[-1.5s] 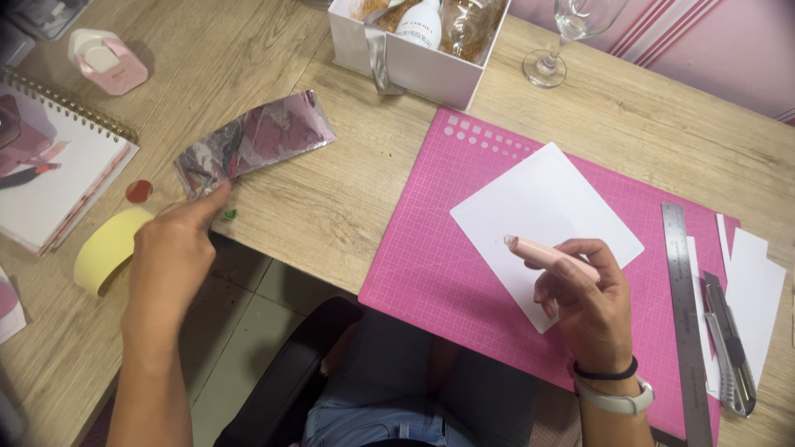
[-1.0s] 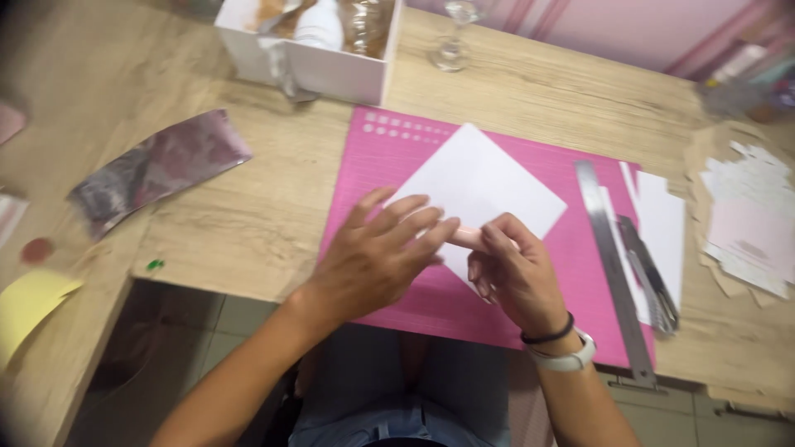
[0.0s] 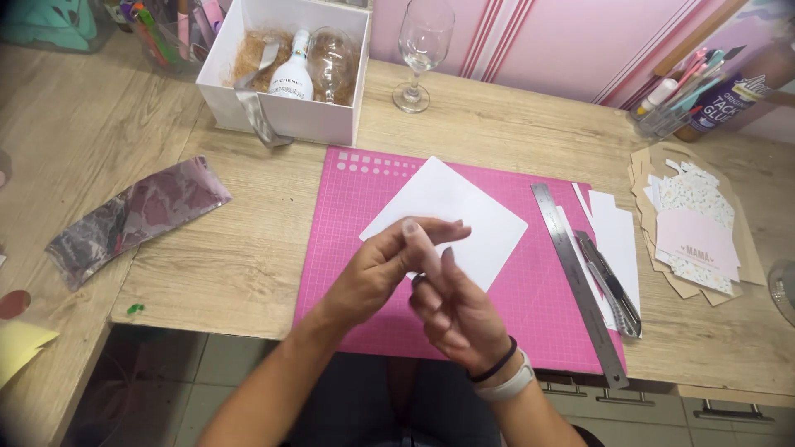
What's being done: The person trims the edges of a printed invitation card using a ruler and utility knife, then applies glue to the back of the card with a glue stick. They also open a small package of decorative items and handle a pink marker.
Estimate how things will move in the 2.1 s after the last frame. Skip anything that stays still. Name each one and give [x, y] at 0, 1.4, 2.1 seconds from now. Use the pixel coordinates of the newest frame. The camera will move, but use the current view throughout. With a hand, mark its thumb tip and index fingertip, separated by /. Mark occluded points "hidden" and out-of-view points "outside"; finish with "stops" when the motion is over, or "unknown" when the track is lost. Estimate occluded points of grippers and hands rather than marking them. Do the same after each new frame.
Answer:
pink pen cap: [415, 235] [398, 245] [376, 247]
left hand: [423, 243]/[443, 215] [420, 247]/[406, 243] [371, 220]/[369, 254]
right hand: [449, 238]/[427, 276] [430, 264]/[428, 237] [444, 263]/[437, 241]

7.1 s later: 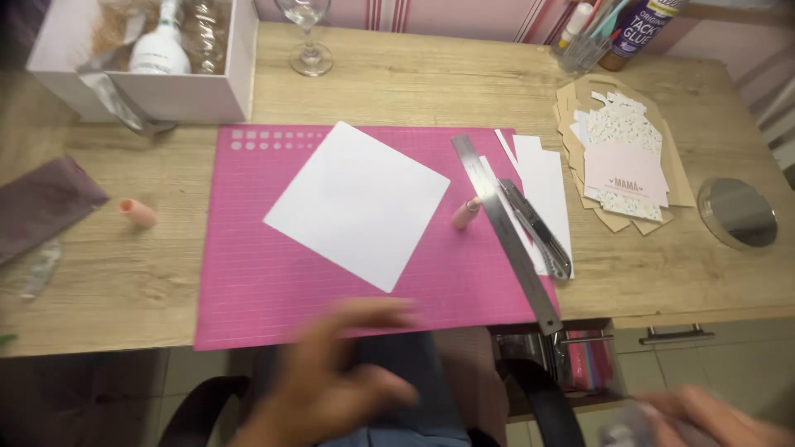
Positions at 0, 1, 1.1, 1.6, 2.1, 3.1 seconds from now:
clear zip bag of refills: hidden [343, 341] [343, 344] [359, 333] [313, 328] [366, 309]
left hand: [399, 386]/[397, 315] [334, 293]/[321, 293] [334, 292]/[330, 300] [345, 338]/[353, 345] [170, 268]/[205, 289] [340, 307]/[357, 280]

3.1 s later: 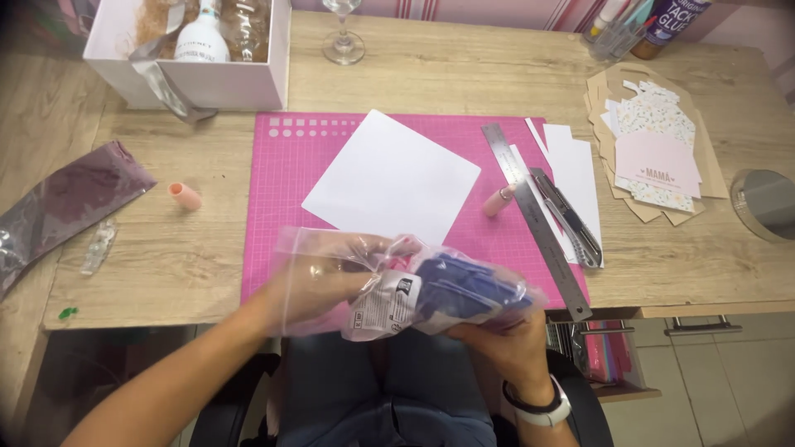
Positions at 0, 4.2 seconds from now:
left hand: [389, 284]/[402, 260] [350, 233]/[332, 179]

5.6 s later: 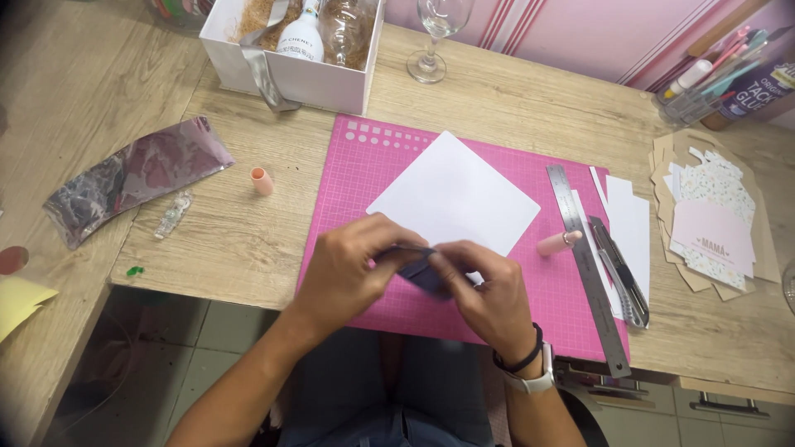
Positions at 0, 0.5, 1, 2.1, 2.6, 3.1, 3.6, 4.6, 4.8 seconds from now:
blue blister package: [422, 268] [452, 282] [414, 225] [379, 242] [383, 242] [359, 242] [380, 229] [447, 217] [454, 216]
black and silver utility knife: [620, 272] [620, 272] [615, 251] [401, 261] [412, 278] [687, 286] [673, 307] stops
left hand: [418, 253]/[424, 241] [450, 277]/[439, 240] [399, 212]/[404, 209] [376, 208]/[383, 198] [364, 205]/[376, 212] [347, 204]/[339, 201] [387, 199]/[391, 168] [433, 245]/[440, 188] [431, 231]/[446, 190]
right hand: [433, 254]/[426, 250] [470, 271]/[462, 264] [608, 264]/[639, 246] [410, 292]/[408, 253] [420, 316]/[420, 274] [667, 297]/[697, 283] [392, 361]/[421, 291] [443, 230]/[449, 222] [444, 230]/[446, 227]

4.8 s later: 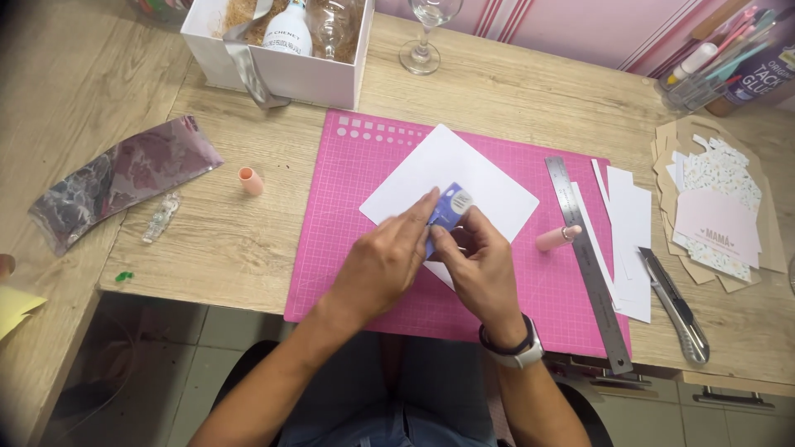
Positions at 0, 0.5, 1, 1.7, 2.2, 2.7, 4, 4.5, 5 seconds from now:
blue blister package: [447, 216] [434, 242] [413, 235] [428, 236] [430, 231] [419, 223] [277, 242] stops
blue and white cardboard backing piece: hidden [388, 187] [304, 209] [304, 209] [304, 209] [304, 209] hidden hidden hidden
clear tape refill cartridge: hidden [429, 243] [406, 236] [418, 241] [421, 238] [394, 242] [361, 247] [377, 257] [429, 253]
left hand: [424, 232]/[438, 190] [365, 188]/[377, 172] [369, 220]/[375, 206] [404, 218]/[404, 232] [404, 224]/[397, 214] [406, 238]/[393, 227] [363, 244]/[353, 227] [375, 261]/[373, 243] [296, 241]/[250, 202]
right hand: [438, 230]/[440, 227] [446, 241]/[438, 233] [424, 234]/[424, 233] [448, 226]/[444, 227] [448, 223]/[449, 230] [435, 216]/[436, 221] [346, 273]/[366, 221] [371, 272]/[371, 240] [418, 263]/[424, 241]

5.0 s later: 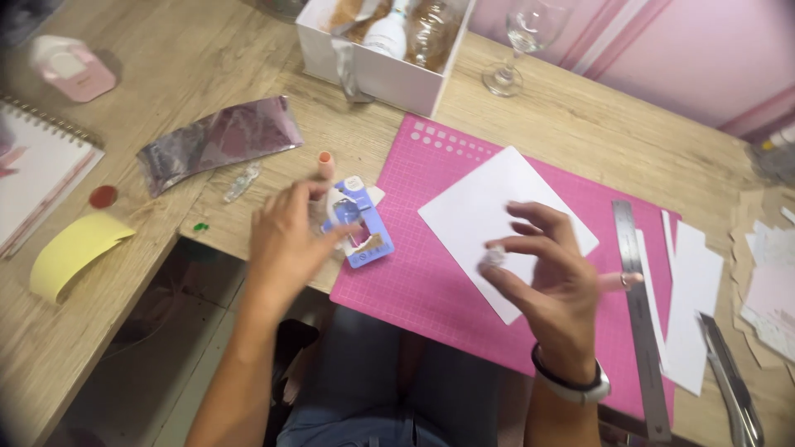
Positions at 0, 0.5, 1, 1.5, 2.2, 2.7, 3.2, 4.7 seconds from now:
blue blister package: [359, 223] [386, 245] [363, 274] [236, 337] [267, 198] [176, 338] hidden hidden
clear tape refill cartridge: [493, 258] [478, 246] [484, 242] [479, 245] [485, 244] hidden hidden [554, 293]
left hand: [361, 222]/[328, 178] [375, 262]/[378, 224] [350, 291]/[353, 248] [266, 308]/[254, 298] [249, 207]/[255, 185] [191, 344]/[185, 319] outside [546, 302]/[570, 275]
right hand: [479, 266]/[491, 246] [471, 255]/[482, 237] [477, 255]/[491, 237] [470, 250]/[487, 234] [478, 257]/[491, 239] unknown

